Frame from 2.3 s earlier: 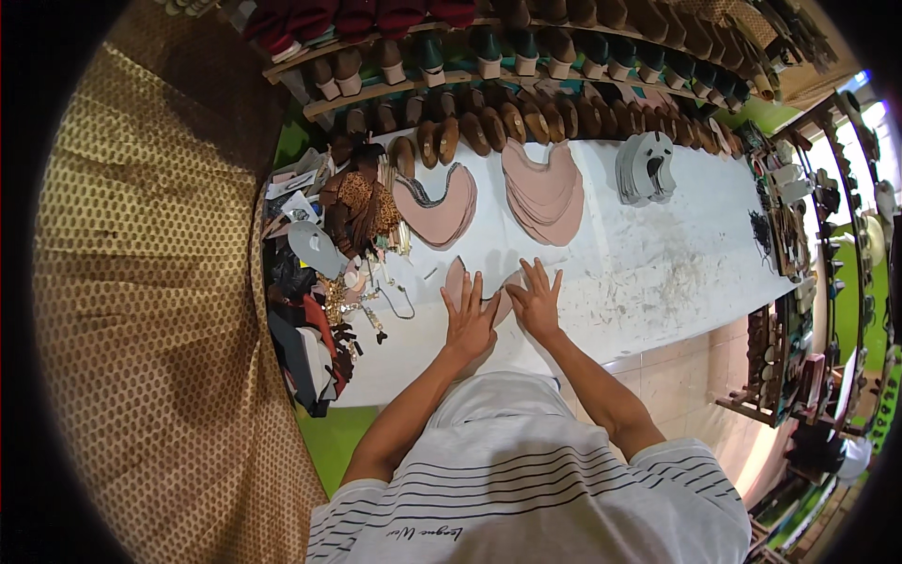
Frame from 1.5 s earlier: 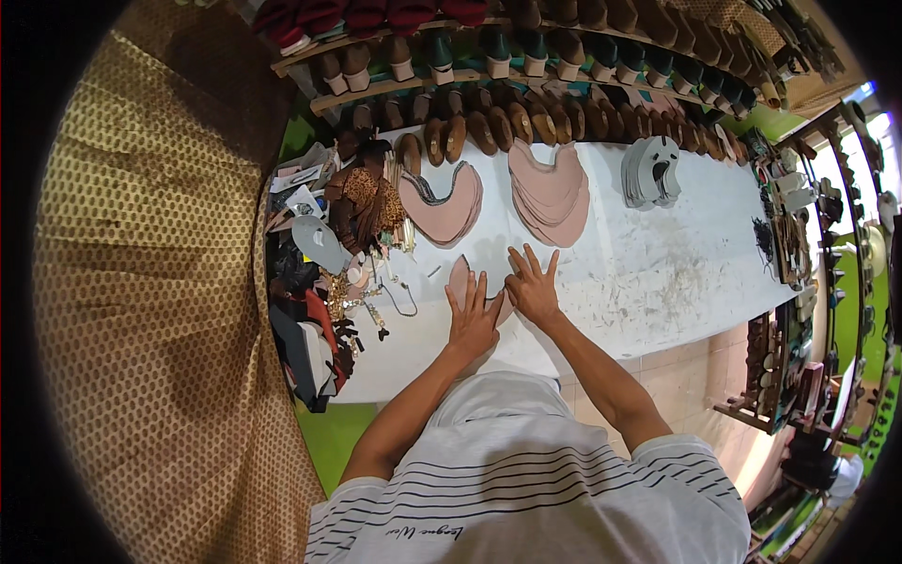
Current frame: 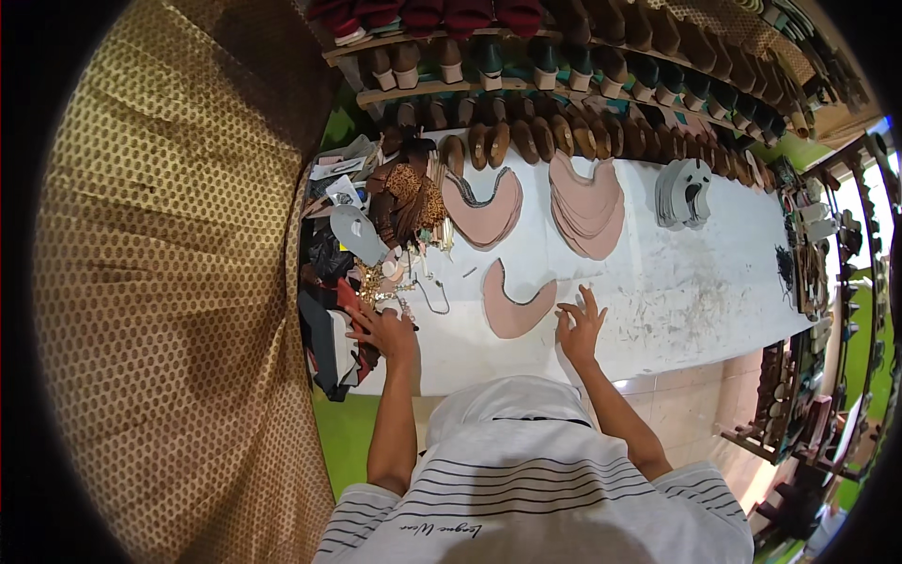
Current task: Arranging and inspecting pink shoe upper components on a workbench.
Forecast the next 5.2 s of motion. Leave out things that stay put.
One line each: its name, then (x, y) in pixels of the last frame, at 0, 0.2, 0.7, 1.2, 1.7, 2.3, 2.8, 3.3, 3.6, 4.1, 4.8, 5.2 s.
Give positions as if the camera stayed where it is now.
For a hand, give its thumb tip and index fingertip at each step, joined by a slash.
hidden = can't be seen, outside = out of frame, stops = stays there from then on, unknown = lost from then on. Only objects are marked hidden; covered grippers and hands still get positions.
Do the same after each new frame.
short black tape strip: hidden hidden (411, 321) (451, 322) (566, 334) (551, 335) (541, 289) (540, 289) (537, 293) stops
left hand: (402, 315)/(394, 316) (399, 316)/(396, 319) (401, 318)/(396, 318) (451, 327)/(447, 322) (553, 338)/(551, 336) (541, 334)/(538, 328) (533, 319)/(532, 311) (535, 319)/(531, 303) stops
right hand: (563, 317)/(559, 309) (560, 317)/(556, 311) (565, 327)/(562, 321) (568, 334)/(565, 328) (586, 332)/(584, 326) (559, 341)/(559, 337) (552, 298)/(552, 294) (556, 294)/(555, 290) (549, 296)/(548, 294) (552, 301)/(549, 298) (549, 298)/(549, 294) (544, 293)/(544, 289)

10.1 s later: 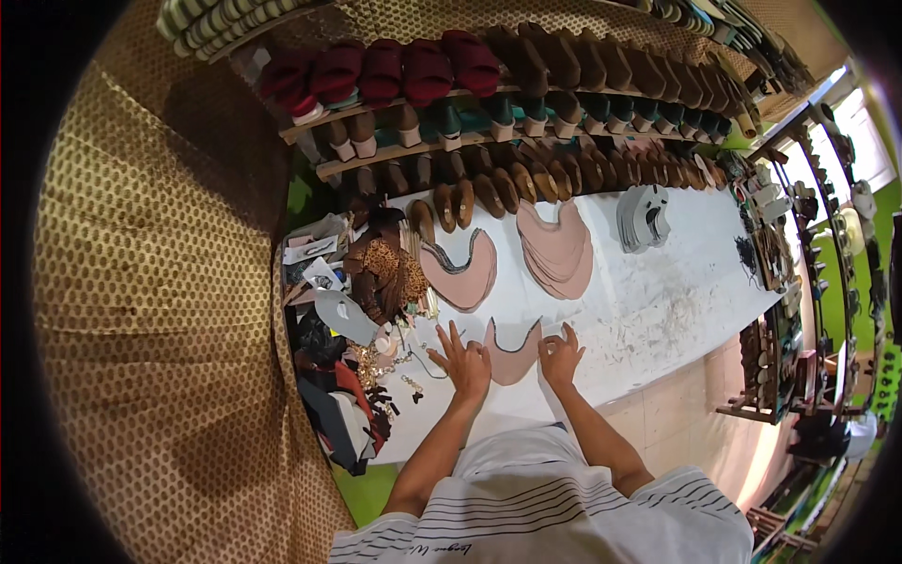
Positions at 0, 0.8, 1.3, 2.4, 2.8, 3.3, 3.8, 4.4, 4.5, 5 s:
pink U-shaped shoe upper: (510, 365) (463, 286) stops
pink U-shaped shoe upper: (552, 245) (552, 245) (552, 245) (549, 239) (545, 214) (566, 191) (538, 296) (527, 377) stops
left hand: (484, 351)/(478, 351) (431, 281)/(420, 275) (533, 272)/(534, 259) (543, 247)/(524, 235) (561, 271)/(550, 255) (549, 252)/(520, 221) (518, 307)/(518, 298) (520, 393)/(509, 376) (516, 389)/(498, 370) (446, 360)/(433, 358)
right hand: (540, 345)/(543, 345) (492, 253)/(498, 251) (569, 270)/(568, 261) (560, 223)/(554, 217) (564, 206)/(559, 200) (587, 193)/(579, 185) (558, 296)/(551, 288) (542, 396)/(540, 361) (537, 386)/(543, 347) unknown

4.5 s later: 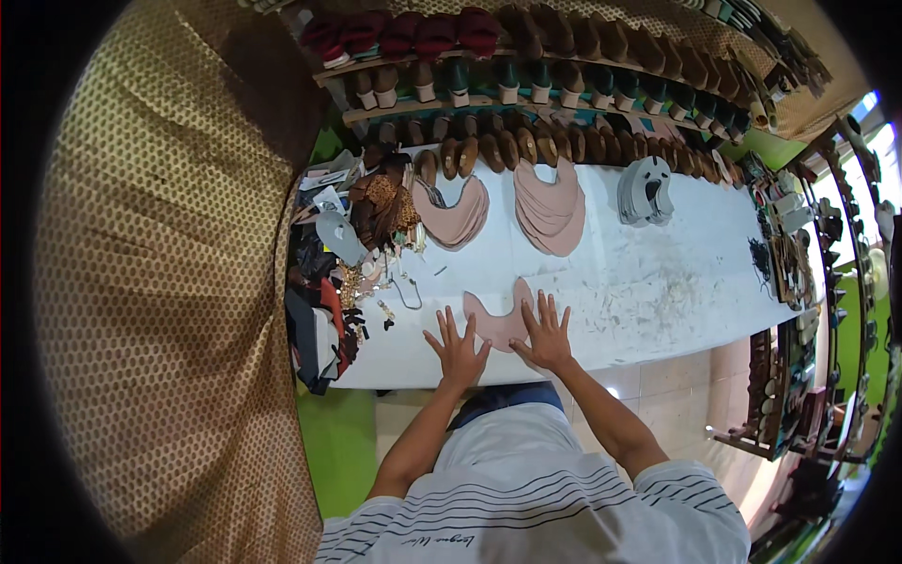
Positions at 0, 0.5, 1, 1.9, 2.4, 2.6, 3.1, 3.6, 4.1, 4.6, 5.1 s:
long black tape strip: (409, 298) (413, 289) (425, 287) (501, 325) (508, 328) (507, 327) (494, 323) (473, 310) (465, 310) (460, 307) (469, 293)
left hand: (490, 342)/(475, 318) (427, 301)/(415, 297) (427, 293)/(422, 292) (469, 319)/(466, 322) (474, 329)/(469, 326) (475, 325)/(469, 321) (478, 318)/(474, 318) (469, 317)/(469, 311) (455, 315)/(455, 309) (457, 319)/(455, 311) (463, 320)/(468, 304)

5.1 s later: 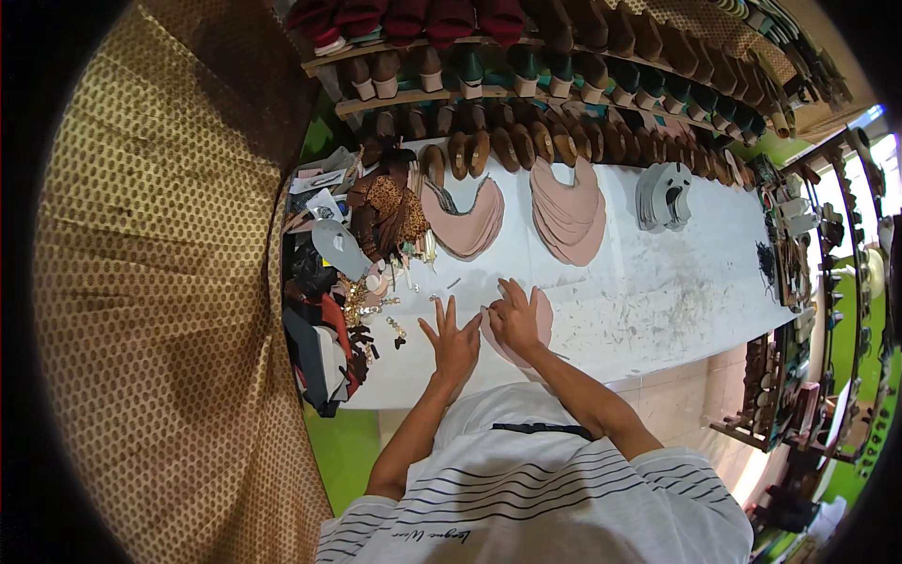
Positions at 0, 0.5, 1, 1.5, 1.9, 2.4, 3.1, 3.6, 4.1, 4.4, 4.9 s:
long black tape strip: (485, 310) (485, 311) (486, 309) (492, 312) (495, 313) (496, 315) (496, 315) (495, 316) (494, 316) (499, 322) (502, 324)
right hand: (491, 312)/(494, 312) (486, 312)/(489, 310) (492, 314)/(492, 310) (500, 321)/(502, 319) (503, 320)/(506, 318) (505, 322)/(508, 321) (506, 322)/(510, 318) (504, 324)/(507, 319) (503, 323)/(507, 320) (506, 330)/(509, 328) (514, 333)/(515, 329)

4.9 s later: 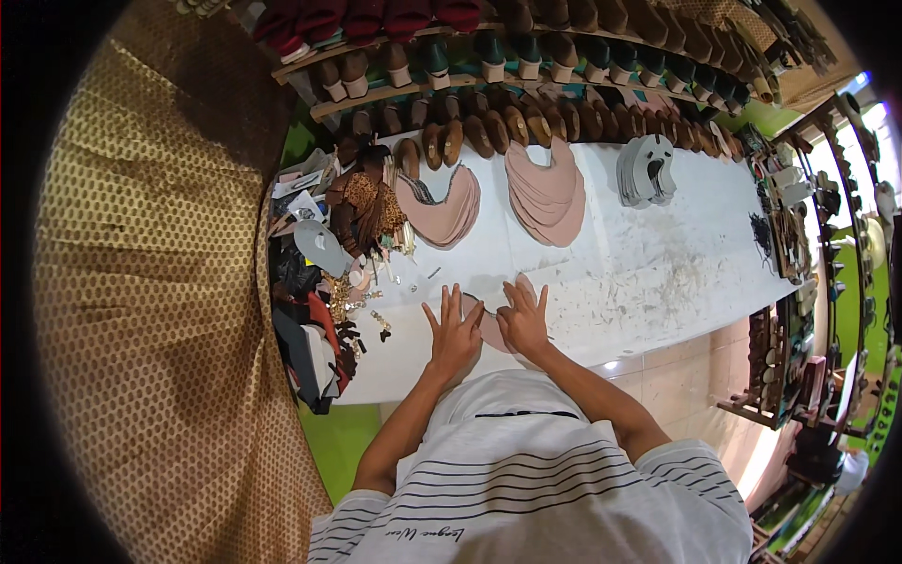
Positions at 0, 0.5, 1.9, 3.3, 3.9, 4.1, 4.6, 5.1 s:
pink U-shaped shoe upper: (495, 336) (493, 334) (500, 335) (506, 337) (508, 337) (511, 337) stops
long black tape strip: (488, 310) (487, 312) (497, 317) (504, 317) (504, 316) (505, 315) (504, 316) (512, 311)
right hand: (500, 319)/(501, 315) (497, 318)/(500, 317) (514, 323)/(515, 318) (516, 320)/(517, 317) (516, 317)/(517, 314) (515, 316)/(518, 313) (515, 316)/(516, 311) (526, 315)/(529, 308)

